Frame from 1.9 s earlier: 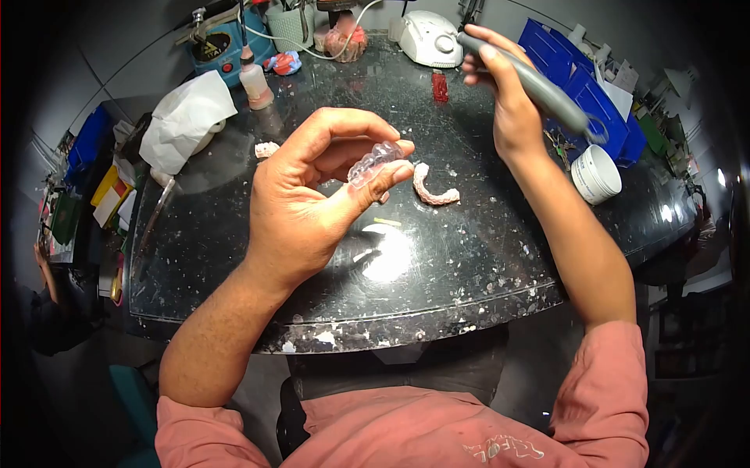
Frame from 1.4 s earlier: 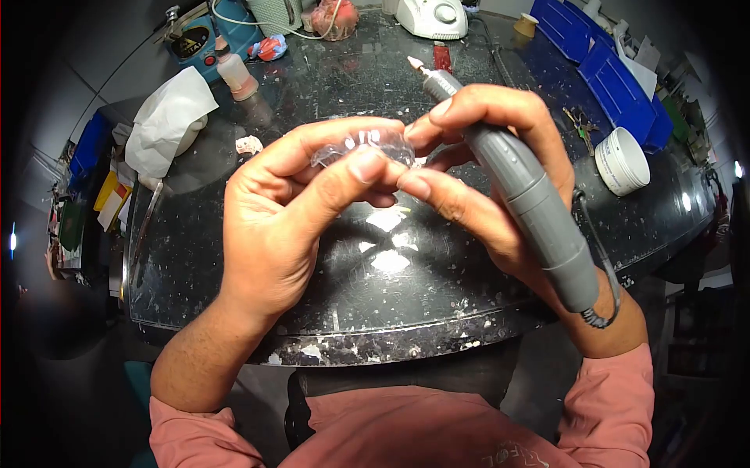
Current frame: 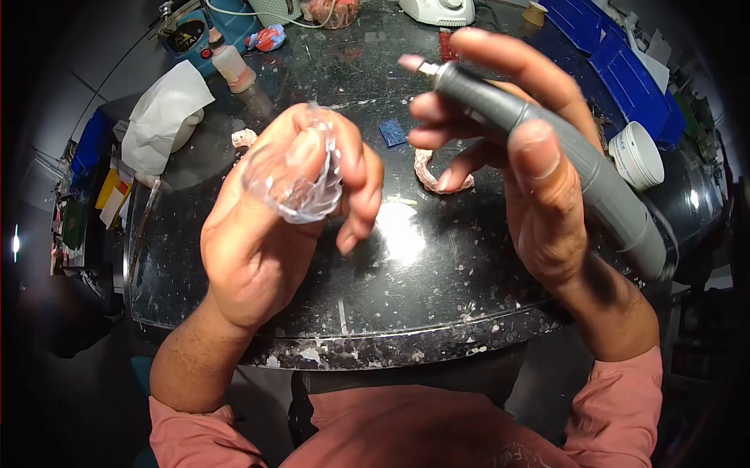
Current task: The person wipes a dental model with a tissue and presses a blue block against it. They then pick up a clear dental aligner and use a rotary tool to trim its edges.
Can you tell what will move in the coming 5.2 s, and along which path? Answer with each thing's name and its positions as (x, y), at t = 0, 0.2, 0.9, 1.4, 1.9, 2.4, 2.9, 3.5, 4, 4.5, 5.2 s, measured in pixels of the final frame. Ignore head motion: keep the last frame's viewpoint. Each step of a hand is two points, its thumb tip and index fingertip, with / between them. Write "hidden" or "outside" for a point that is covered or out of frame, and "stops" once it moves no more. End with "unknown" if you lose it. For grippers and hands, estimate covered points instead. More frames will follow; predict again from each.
clear dental aligner: (300, 175) (325, 208) (378, 144) (389, 156) (377, 160) (384, 161) (383, 161) (381, 155) (379, 154) (377, 154) (355, 195)
grey rotary tool: (568, 152) (551, 180) (578, 174) (591, 175) (518, 273) (493, 271) (495, 267) (498, 267) (493, 263) (498, 264) (538, 239)
left hand: (293, 116)/(342, 158) (329, 154)/(348, 217) (349, 174)/(344, 80) (380, 221)/(334, 156) (372, 255)/(325, 173) (369, 242)/(331, 185) (364, 229)/(338, 184) (353, 220)/(336, 177) (352, 213)/(333, 176) (345, 212)/(331, 181) (348, 170)/(346, 133)
right hand: (533, 113)/(464, 35) (454, 171)/(462, 94) (463, 165)/(498, 58) (593, 262)/(556, 69) (458, 316)/(477, 227) (443, 316)/(450, 204) (448, 315)/(452, 192) (451, 336)/(452, 202) (439, 346)/(444, 199) (450, 337)/(446, 204) (489, 264)/(468, 147)

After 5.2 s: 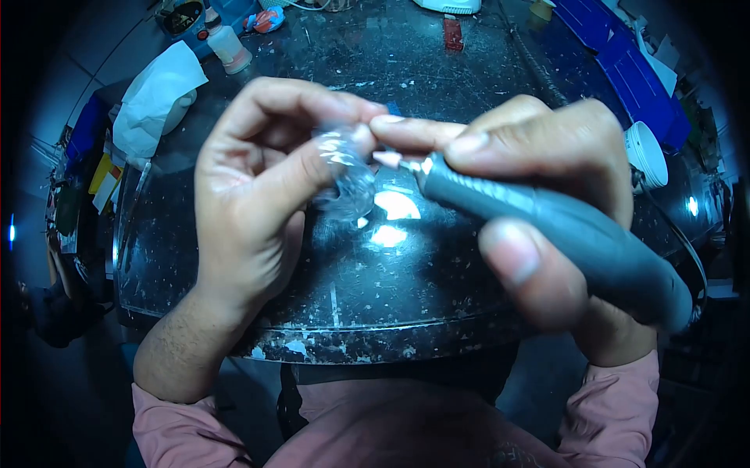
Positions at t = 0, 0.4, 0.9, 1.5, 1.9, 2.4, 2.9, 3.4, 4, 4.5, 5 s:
clear dental aligner: (345, 175) (328, 228) (371, 233) (381, 127) (384, 120) (395, 129) (397, 125) (378, 132) (366, 118) (365, 101) (381, 109)
grey rotary tool: (557, 232) (580, 147) (549, 180) (558, 134) (571, 143) (571, 144) (580, 146) (561, 184) (550, 205) (595, 214) (566, 253)
left hand: (338, 148)/(338, 109) (307, 128)/(300, 94) (343, 226)/(340, 198) (317, 122)/(344, 112) (291, 122)/(340, 101) (323, 184)/(348, 75) (328, 177)/(325, 57) (317, 134)/(304, 40) (349, 172)/(357, 108) (323, 187)/(343, 83) (351, 223)/(356, 116)
right hand: (500, 259)/(476, 122) (518, 88)/(459, 39) (441, 139)/(425, 77) (442, 134)/(436, 66) (449, 136)/(452, 39) (455, 129)/(469, 33) (454, 155)/outside (435, 178)/(483, 55) (424, 180)/(480, 112) (517, 260)/(530, 98) (461, 246)/(488, 96)

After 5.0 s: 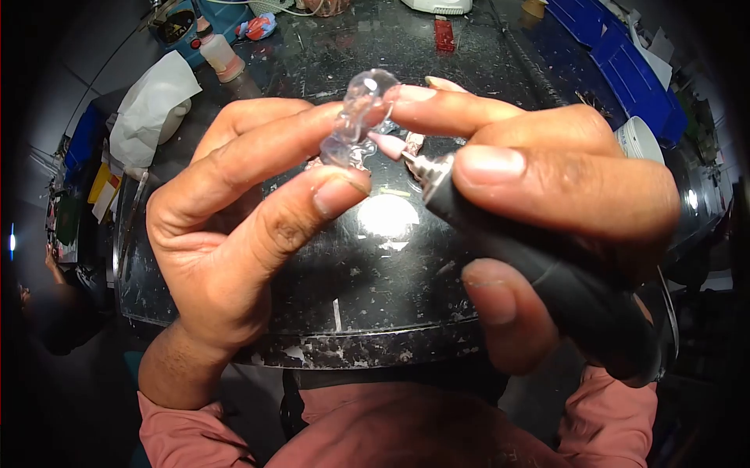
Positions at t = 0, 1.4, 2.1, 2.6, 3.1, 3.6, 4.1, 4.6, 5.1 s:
clear dental aligner: (361, 119) (351, 133) (353, 132) (357, 131) (372, 155) (377, 154) (364, 132) (383, 131) (370, 134)
grey rotary tool: (545, 263) (559, 274) (549, 270) (559, 281) (606, 200) (593, 181) (585, 176) (572, 182) (561, 176)
left hand: (337, 232)/(341, 126) (326, 236)/(331, 144) (338, 226)/(333, 145) (338, 230)/(332, 149) (309, 166)/(348, 110) (318, 150)/(370, 131) (227, 106)/(348, 116) (301, 141)/(362, 127) (253, 112)/(327, 89)
right hand: (438, 257)/(461, 104) (451, 222)/(482, 128) (437, 248)/(441, 183) (453, 256)/(482, 156) (479, 163)/(518, 22) (427, 111)/(442, 11) (439, 132)/(454, 37) (438, 145)/(450, 65) (433, 174)/(444, 79)

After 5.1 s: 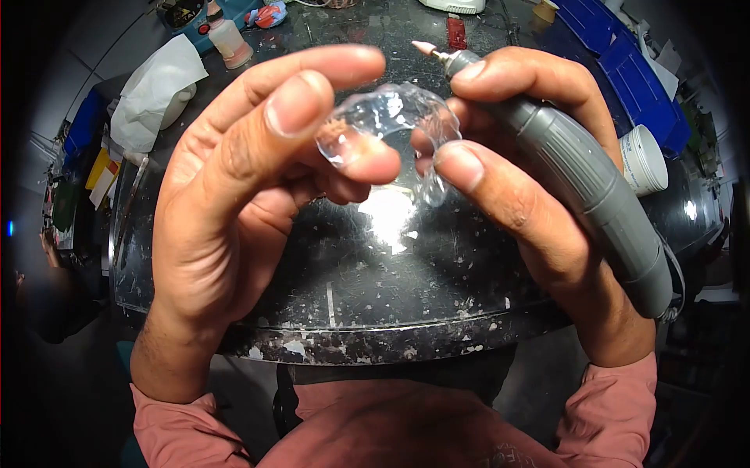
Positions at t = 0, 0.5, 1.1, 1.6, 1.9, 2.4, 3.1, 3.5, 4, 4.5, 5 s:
clear dental aligner: (396, 121) (419, 101) (332, 183) (290, 191) (319, 203) (335, 192) (341, 210) (323, 210) (333, 208) (328, 206) (386, 214)
grey rotary tool: (582, 175) (590, 160) (597, 174) (565, 224) (536, 235) (525, 232) (527, 229) (538, 223) (533, 230) (537, 223) (564, 185)
left hand: (280, 84)/(349, 74) (262, 89)/(357, 61) (266, 65)/(331, 25) (307, 96)/(376, 91) (342, 103)/(385, 106) (301, 117)/(336, 104) (341, 162)/(412, 97) (300, 126)/(344, 88) (296, 119)/(325, 84) (331, 114)/(376, 89) (296, 146)/(321, 82)
right hand: (458, 165)/(472, 72) (485, 138)/(467, 51) (516, 143)/(455, 66) (521, 253)/(504, 113) (513, 309)/(496, 160) (500, 321)/(472, 155) (548, 326)/(516, 153) (585, 318)/(553, 150) (583, 260)/(517, 91) (618, 261)/(554, 95) (608, 211)/(522, 56)

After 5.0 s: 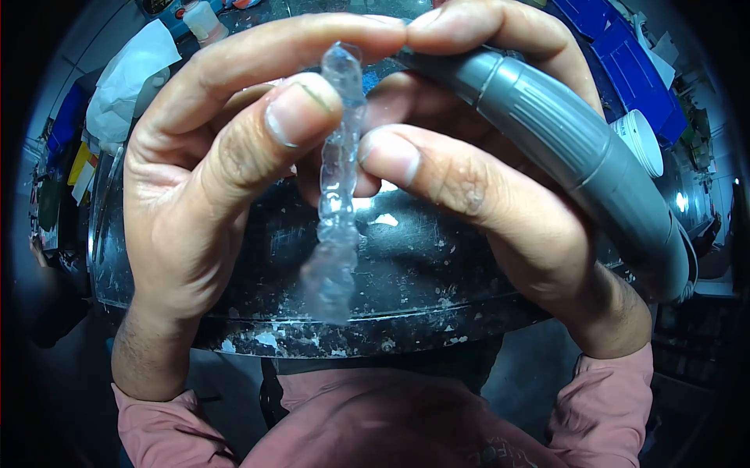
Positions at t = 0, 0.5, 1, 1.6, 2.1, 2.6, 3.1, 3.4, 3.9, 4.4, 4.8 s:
clear dental aligner: (337, 187) (261, 156) (303, 180) (341, 88) (374, 119) (381, 108) (321, 51) (320, 58) (331, 63) (340, 74) (322, 66)
grey rotary tool: (568, 146) (575, 147) (579, 143) (623, 145) (628, 143) (639, 142) (585, 194) (547, 232) (528, 248) (518, 232) (532, 219)
left hand: (240, 116)/(279, 49) (282, 69)/(315, 54) (300, 75)/(336, 100) (334, 155)/(305, 44) (365, 200)/(341, 102) (334, 167)/(296, 10) (286, 136)/(233, 64) (275, 145)/(234, 75) (273, 151)/(249, 87) (283, 160)/(277, 90) (259, 155)/(241, 93)
right hand: (634, 179)/outside (644, 125)/outside (657, 134)/outside (676, 59)/outside unknown

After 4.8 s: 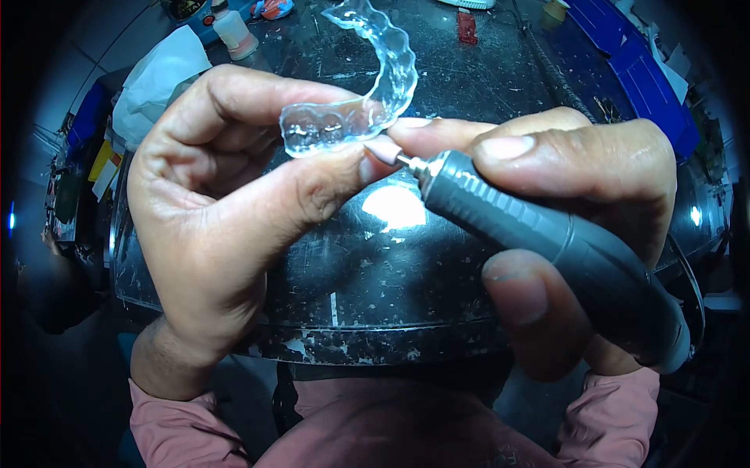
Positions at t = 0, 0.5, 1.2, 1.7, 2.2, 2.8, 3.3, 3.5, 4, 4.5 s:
clear dental aligner: (375, 94) (380, 107) (402, 92) (401, 110) (396, 110) (393, 107) (399, 102) (396, 99) (456, 131) (426, 118)
grey rotary tool: (560, 246) (628, 183) (623, 271) (614, 279) (603, 280) (607, 284) (610, 284) (646, 257) (649, 210) (656, 190)
left hand: (315, 173)/(295, 112) (364, 198)/(340, 127) (359, 260)/(375, 96) (373, 263)/(372, 130) (362, 249)/(368, 125) (361, 252)/(367, 122) (360, 260)/(377, 119) (351, 234)/(361, 102) (394, 229)/(408, 157) (393, 186)/(389, 93)
right hand: (503, 287)/(520, 120) (607, 332)/(601, 71) (533, 315)/(622, 150) (540, 276)/(590, 88) (559, 197)/(493, 41) (465, 301)/(566, 156) (472, 284)/(566, 156) (527, 310)/(642, 127) (467, 187)/(590, 33) (537, 210)/(583, 61)

